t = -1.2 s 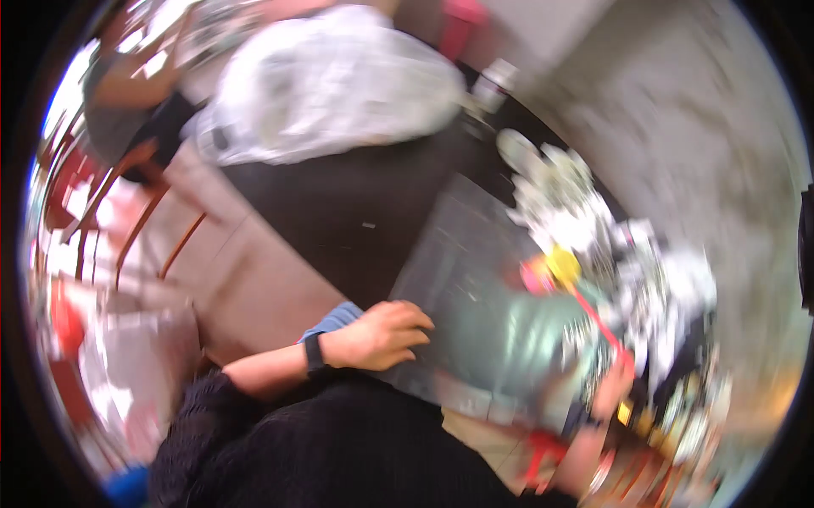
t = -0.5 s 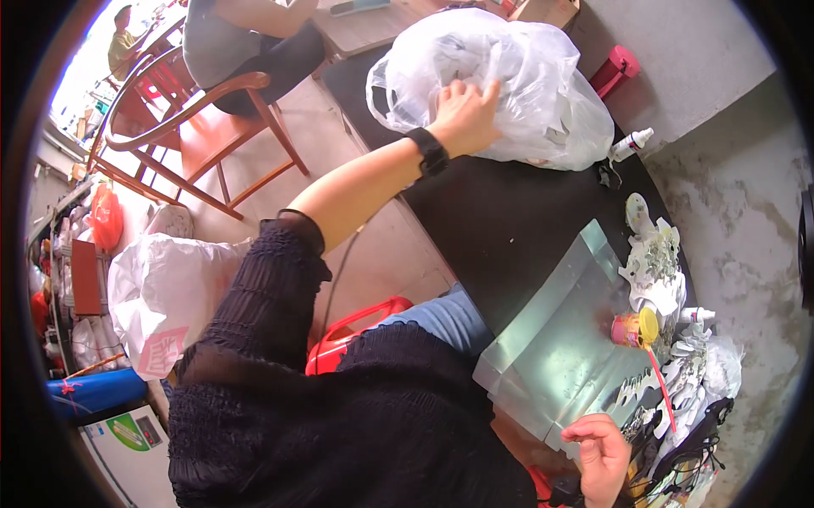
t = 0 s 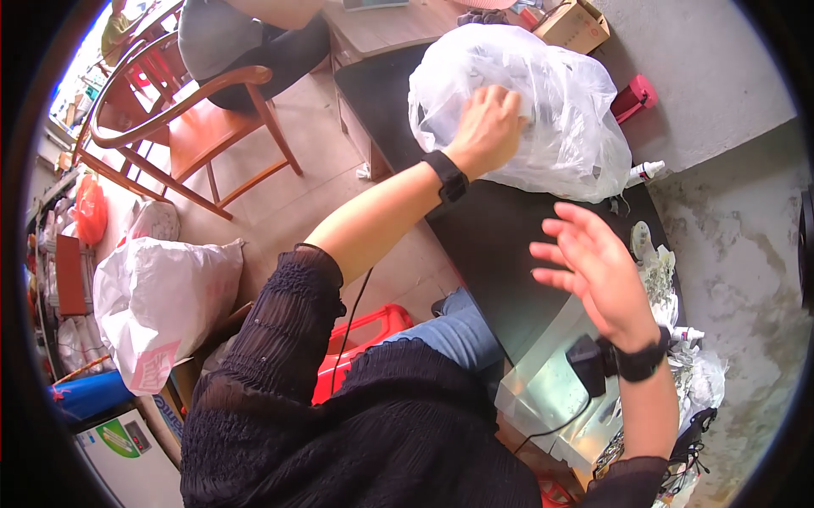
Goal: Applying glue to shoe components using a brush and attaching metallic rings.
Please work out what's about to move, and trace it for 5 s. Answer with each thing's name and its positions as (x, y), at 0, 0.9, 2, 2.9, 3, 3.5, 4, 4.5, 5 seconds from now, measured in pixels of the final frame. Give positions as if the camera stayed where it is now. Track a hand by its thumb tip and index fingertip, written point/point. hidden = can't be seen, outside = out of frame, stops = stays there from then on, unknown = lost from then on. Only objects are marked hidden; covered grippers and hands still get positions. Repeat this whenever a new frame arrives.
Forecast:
white plastic bag: (524, 114) (519, 100) (542, 108) (531, 104) (531, 103) (552, 131) stops
white cut-out shoe upper piece: hidden (541, 198) (544, 268) (538, 272) (537, 274) (547, 269) (642, 359) (584, 359) (572, 322)
white cut-out shoe upper piece: hidden hidden hidden hidden hidden (492, 96) (560, 245) (555, 304) (557, 313)
left hand: (524, 124)/(517, 98) (539, 153)/(538, 153) (507, 85)/(498, 66) (470, 79)/(474, 66) (467, 79)/(467, 66) (487, 87)/(504, 74) (609, 261)/(604, 200) (594, 297)/(578, 271) (541, 340)/(548, 309)
right hand: (563, 233)/(556, 209) (569, 199)/(572, 185) (581, 256)/(580, 250) (576, 260)/(576, 257) (577, 261)/(576, 258) (586, 261)/(587, 253) (684, 374)/(690, 352) (629, 366)/(626, 358) (598, 330)/(609, 323)

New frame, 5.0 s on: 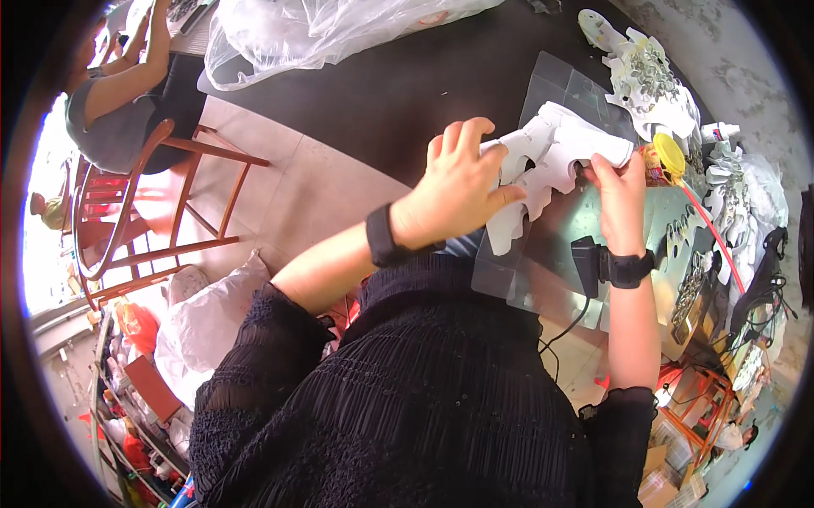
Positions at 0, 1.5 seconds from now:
white cut-out shoe upper piece: (560, 155) (536, 133)
white cut-out shoe upper piece: (519, 150) (499, 141)
left hand: (516, 191)/(504, 150) (468, 170)/(478, 124)
right hand: (595, 152)/(607, 140) (548, 157)/(567, 135)

